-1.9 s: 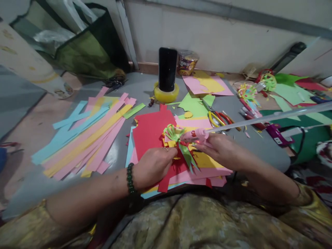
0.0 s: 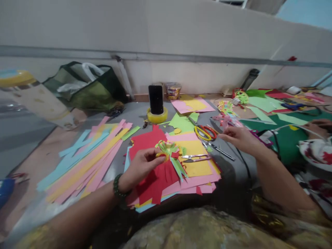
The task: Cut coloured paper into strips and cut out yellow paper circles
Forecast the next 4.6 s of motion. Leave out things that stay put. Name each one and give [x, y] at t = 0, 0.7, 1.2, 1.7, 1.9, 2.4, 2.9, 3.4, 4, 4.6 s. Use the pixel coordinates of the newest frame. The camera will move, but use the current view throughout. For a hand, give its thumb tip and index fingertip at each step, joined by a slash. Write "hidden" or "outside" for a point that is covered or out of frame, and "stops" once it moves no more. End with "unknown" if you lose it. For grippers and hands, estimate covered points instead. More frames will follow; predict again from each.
left hand: [168, 158]/[162, 162] [153, 152]/[157, 151] [156, 159]/[163, 158] [163, 163]/[162, 159] stops
right hand: [214, 135]/[222, 140] [168, 145]/[170, 141] [170, 150]/[170, 150] [169, 150]/[171, 148] [170, 151]/[170, 150] [171, 151]/[169, 152] [176, 153]/[172, 157] [173, 158]/[170, 160] [172, 156]/[169, 160] [173, 154]/[168, 157]

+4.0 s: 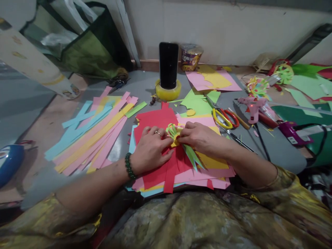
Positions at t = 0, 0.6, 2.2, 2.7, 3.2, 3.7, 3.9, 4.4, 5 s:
multicoloured paper flower with ribbons: [175, 134] [175, 134] [193, 99] [186, 99] [186, 101] [181, 94] [184, 97] [192, 103] [192, 106]
left hand: [172, 148]/[169, 145] [172, 148]/[170, 145] [194, 108]/[193, 102] [186, 107]/[182, 105] [190, 111]/[190, 102] [184, 102]/[181, 97] [185, 104]/[182, 96] [197, 118]/[196, 108] [192, 117]/[194, 108]
right hand: [183, 142]/[178, 146] [184, 140]/[178, 142] [206, 101]/[194, 96] [201, 103]/[204, 98] [186, 115]/[186, 116] [185, 138]/[195, 144] [205, 116]/[210, 120] [192, 113]/[196, 100] [197, 111]/[197, 98]

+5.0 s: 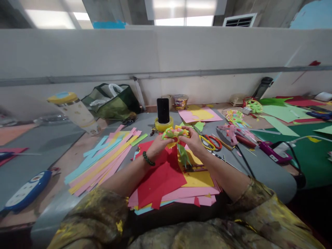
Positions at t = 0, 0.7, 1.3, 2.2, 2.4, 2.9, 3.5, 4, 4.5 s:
multicoloured paper flower with ribbons: [176, 133] [174, 133] [175, 135] [176, 133] [176, 132] [174, 128] [158, 112] [146, 108] [156, 107]
left hand: [175, 141]/[178, 135] [176, 142]/[176, 136] [176, 140]/[176, 136] [175, 140]/[176, 136] [175, 139]/[173, 138] [173, 136]/[169, 135] [157, 120]/[153, 121] [145, 114]/[140, 116] [154, 119]/[147, 120]
right hand: [179, 137]/[180, 128] [176, 138]/[179, 131] [176, 138]/[179, 130] [178, 135]/[180, 129] [178, 136]/[181, 129] [176, 125]/[178, 126] [160, 156]/[165, 163] outside [292, 222]/[265, 173]

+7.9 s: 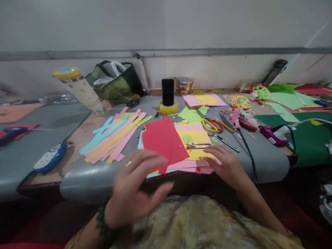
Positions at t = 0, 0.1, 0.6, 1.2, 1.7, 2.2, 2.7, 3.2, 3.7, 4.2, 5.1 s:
small metal thread snips: [199, 146] [199, 146] [214, 142] [219, 141] stops
small green paper circle: [186, 138] [186, 138] [186, 138] [188, 137] [189, 117] hidden hidden hidden hidden hidden hidden
red paper strip: [163, 168] [164, 167] [169, 159] [174, 152] [170, 153] [127, 138] [132, 136] [127, 142] stops
red paper sheet: [163, 142] [163, 142] [163, 142] [163, 142] [163, 142] [163, 142] [163, 144] [166, 147] [168, 149] [186, 152] [173, 144]
left hand: [171, 167]/[168, 157] [173, 166]/[170, 156] [170, 164]/[170, 155] [163, 160]/[169, 155] [160, 160]/[166, 163] [124, 137]/[126, 140] [132, 147]/[141, 142] [149, 154]/[158, 146] [160, 179]/[164, 149] [172, 180]/[175, 149] [172, 161]/[168, 148]
right hand: [204, 156]/[199, 154] [201, 149]/[197, 146] [213, 143]/[215, 144] [188, 138]/[189, 137] [189, 118]/[190, 120] [172, 156]/[173, 140] [176, 167]/[173, 170] [172, 172]/[166, 155] [188, 158]/[180, 164] [203, 147]/[206, 147] [192, 163]/[189, 149]

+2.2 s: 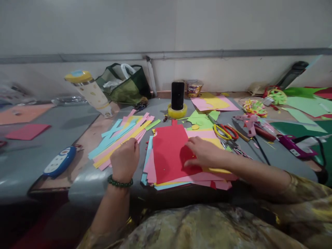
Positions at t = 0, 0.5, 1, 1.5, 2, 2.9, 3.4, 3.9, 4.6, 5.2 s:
red paper sheet: [174, 152] [174, 152] [177, 154] [181, 158] [200, 162] [184, 152] [184, 149] [185, 141] [187, 143] [185, 140]
stack of pink and yellow paper sheets: [206, 149] [206, 149] [206, 149] [206, 149] [206, 149] [206, 149] [192, 136] [193, 144] stops
left hand: [134, 143]/[135, 145] [142, 153]/[150, 147] [159, 161]/[168, 153] [171, 191]/[175, 157] [184, 192]/[186, 157] [183, 171]/[179, 155] [184, 176]/[183, 156] [165, 150]/[168, 155] [170, 159]/[176, 159] [173, 153]/[174, 155]
right hand: [183, 165]/[184, 147] [188, 178]/[184, 180] [184, 182]/[177, 164] [204, 170]/[194, 176] [219, 157]/[222, 158] [205, 173]/[201, 158] [210, 159]/[201, 162] [202, 171]/[198, 168] [206, 166]/[198, 168] [203, 168]/[196, 165]

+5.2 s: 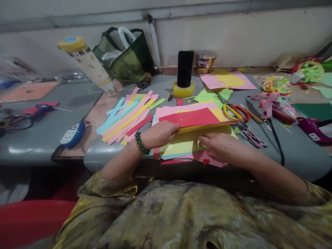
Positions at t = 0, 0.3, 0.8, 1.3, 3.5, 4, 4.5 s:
red paper sheet: [190, 119] [191, 120] [187, 117] [195, 110] [195, 130] stops
stack of pink and yellow paper sheets: [198, 120] [199, 119] [198, 119] [200, 112] [207, 135] stops
light blue paper sheet: [177, 156] [177, 156] [194, 142] [194, 138] hidden hidden hidden
left hand: [176, 131]/[177, 134] [178, 135]/[178, 135] [175, 132]/[176, 136] [169, 120]/[170, 125] [179, 143]/[184, 136] [177, 146]/[187, 139] [171, 152]/[181, 147]
right hand: [206, 147]/[199, 145] [205, 140]/[201, 141] [198, 147]/[198, 145] [209, 150]/[196, 146] unknown

